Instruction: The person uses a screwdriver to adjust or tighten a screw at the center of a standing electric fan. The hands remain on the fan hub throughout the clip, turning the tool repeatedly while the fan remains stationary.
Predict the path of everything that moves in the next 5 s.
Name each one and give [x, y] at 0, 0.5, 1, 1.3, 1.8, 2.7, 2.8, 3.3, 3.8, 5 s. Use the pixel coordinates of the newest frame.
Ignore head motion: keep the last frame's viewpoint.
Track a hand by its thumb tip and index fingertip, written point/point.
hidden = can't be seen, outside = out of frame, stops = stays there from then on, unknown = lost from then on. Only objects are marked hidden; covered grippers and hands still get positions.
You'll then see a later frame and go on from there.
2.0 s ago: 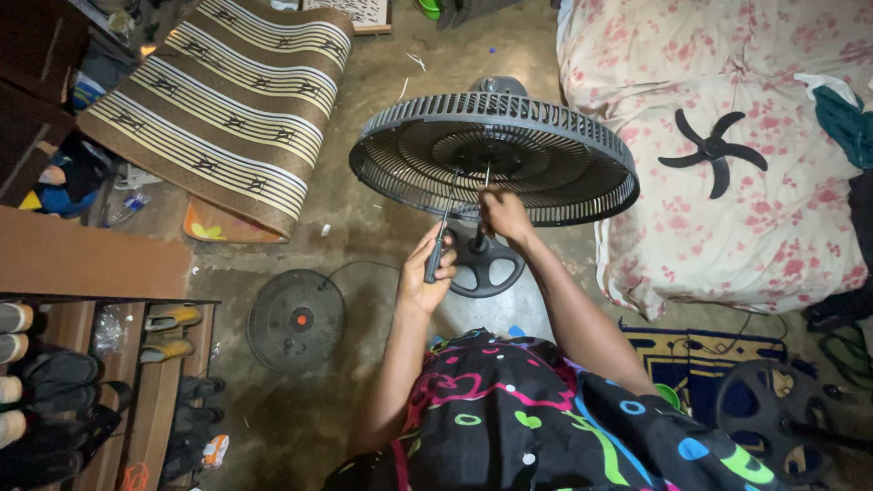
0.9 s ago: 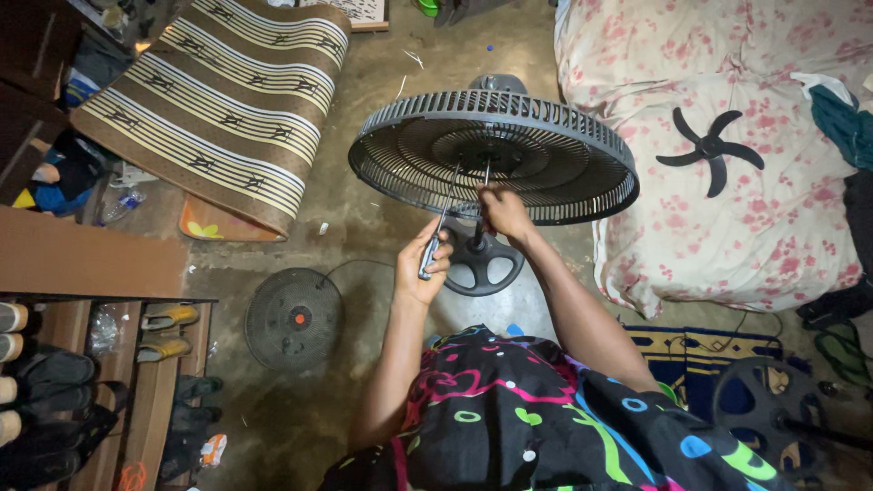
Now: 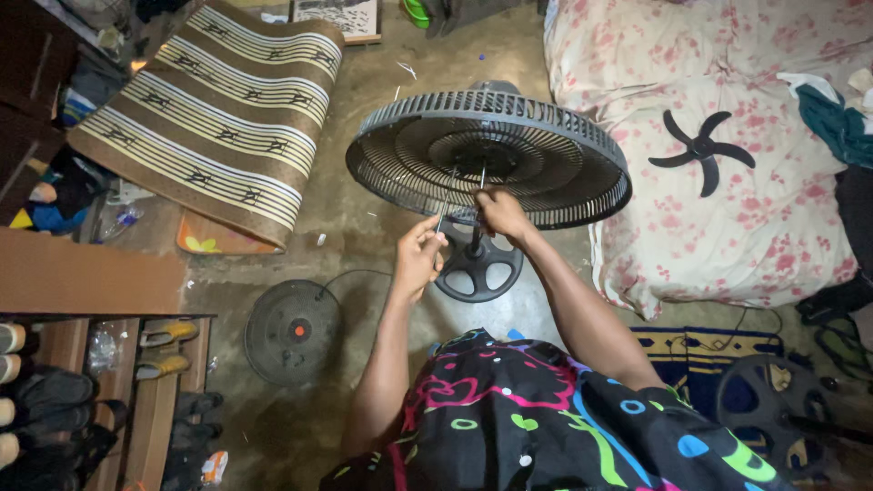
gray-handled screwdriver: [438, 229] [462, 222] [465, 224] [464, 224] [464, 226] [466, 225] [466, 225] [465, 228] [457, 233] [464, 215]
left hand: [441, 237]/[440, 219] [462, 240]/[462, 216] [467, 238]/[464, 213] [469, 238]/[464, 213] [471, 241]/[467, 214] [471, 240]/[467, 218] [471, 241]/[467, 217] [471, 241]/[467, 218] [449, 237]/[460, 215] [463, 228]/[463, 198]

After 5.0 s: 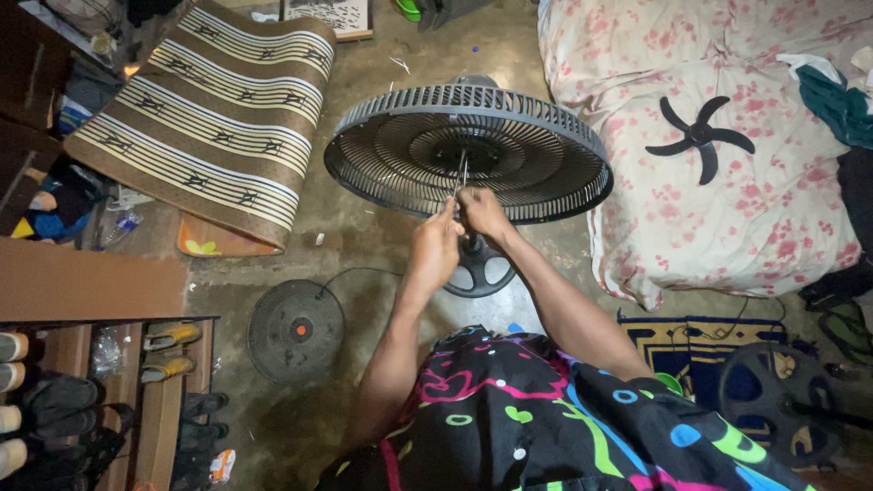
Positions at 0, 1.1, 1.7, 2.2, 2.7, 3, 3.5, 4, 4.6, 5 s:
gray-handled screwdriver: [454, 207] [473, 237] [472, 227] stops
standing fan with gray grille: [468, 154] [470, 156] [461, 152] [459, 152] [459, 151] [458, 151] [456, 149] stops
left hand: [454, 221]/[453, 191] [470, 259]/[474, 231] [474, 244]/[473, 217] [471, 243]/[475, 218] [468, 244]/[476, 218] [467, 245]/[475, 218] [463, 237]/[471, 215] stops
right hand: [461, 191]/[458, 207] [493, 194]/[484, 208] [608, 178]/[606, 187] [575, 170]/[601, 141] [596, 166]/[598, 145] [598, 167]/[599, 144] [597, 164]/[598, 143] [600, 161]/[600, 138] [595, 159]/[596, 136] [593, 160]/[594, 136]

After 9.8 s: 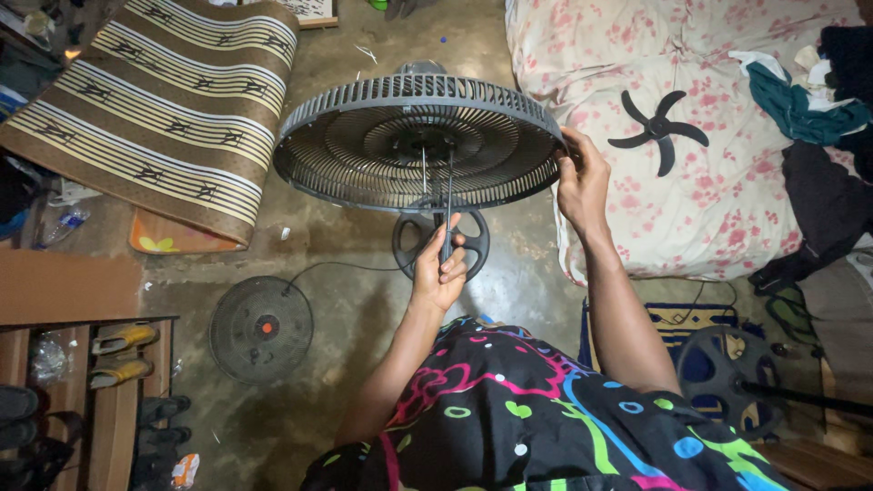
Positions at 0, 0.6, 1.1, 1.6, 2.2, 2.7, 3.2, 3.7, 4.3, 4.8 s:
gray-handled screwdriver: [447, 221] [440, 209] [440, 211] [436, 200] [439, 211] [433, 211] [433, 213] [433, 200] [434, 200] [430, 245]
left hand: [439, 232]/[455, 216] [445, 224]/[436, 204] [428, 221]/[442, 201] [440, 222]/[430, 201] [429, 219]/[440, 198] [426, 219]/[432, 199] [422, 219]/[433, 200] [432, 211]/[432, 192] [437, 211]/[434, 193] [430, 259]/[433, 238]

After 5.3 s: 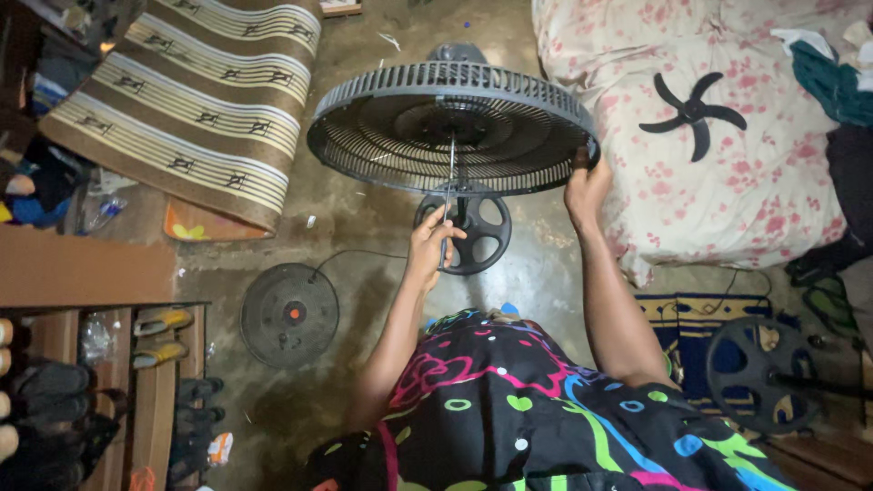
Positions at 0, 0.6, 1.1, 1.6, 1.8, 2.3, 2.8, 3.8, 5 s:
gray-handled screwdriver: [446, 225] [446, 216] [446, 214] [449, 214] [450, 214] [444, 209] [442, 199] [417, 221] [427, 213]
left hand: [449, 225]/[450, 206] [449, 220]/[450, 200] [447, 220]/[450, 200] [452, 220]/[454, 202] [451, 221]/[454, 202] [447, 219]/[447, 200] [447, 215]/[446, 198] [414, 213]/[422, 196] [423, 207]/[432, 191]
right hand: [583, 147]/[581, 142] [582, 153]/[582, 146] [583, 151]/[582, 146] [585, 153]/[582, 146] [584, 154]/[583, 145] [582, 156]/[578, 150] [582, 164]/[577, 154] [588, 161]/[591, 147] [526, 207]/[520, 206]

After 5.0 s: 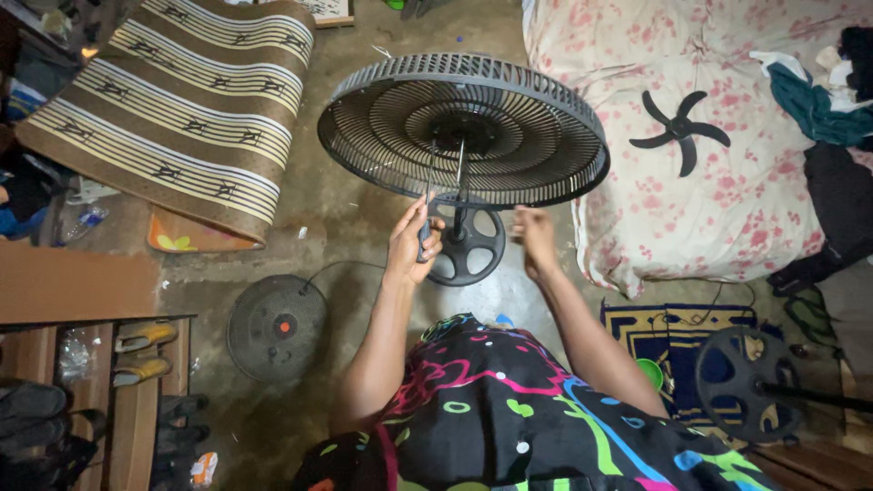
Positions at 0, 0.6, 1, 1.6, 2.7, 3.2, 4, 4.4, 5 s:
gray-handled screwdriver: [426, 215] [431, 210] [432, 190] [450, 202] stops
left hand: [421, 209]/[430, 194] [427, 203]/[435, 189] [433, 204]/[433, 185] [454, 200]/[462, 188] stops
right hand: [522, 209]/[516, 208] [465, 150]/[456, 153] [465, 150]/[457, 154] [470, 155]/[462, 155] [467, 159]/[458, 156] [467, 164]/[457, 157] [468, 156]/[457, 158] stops

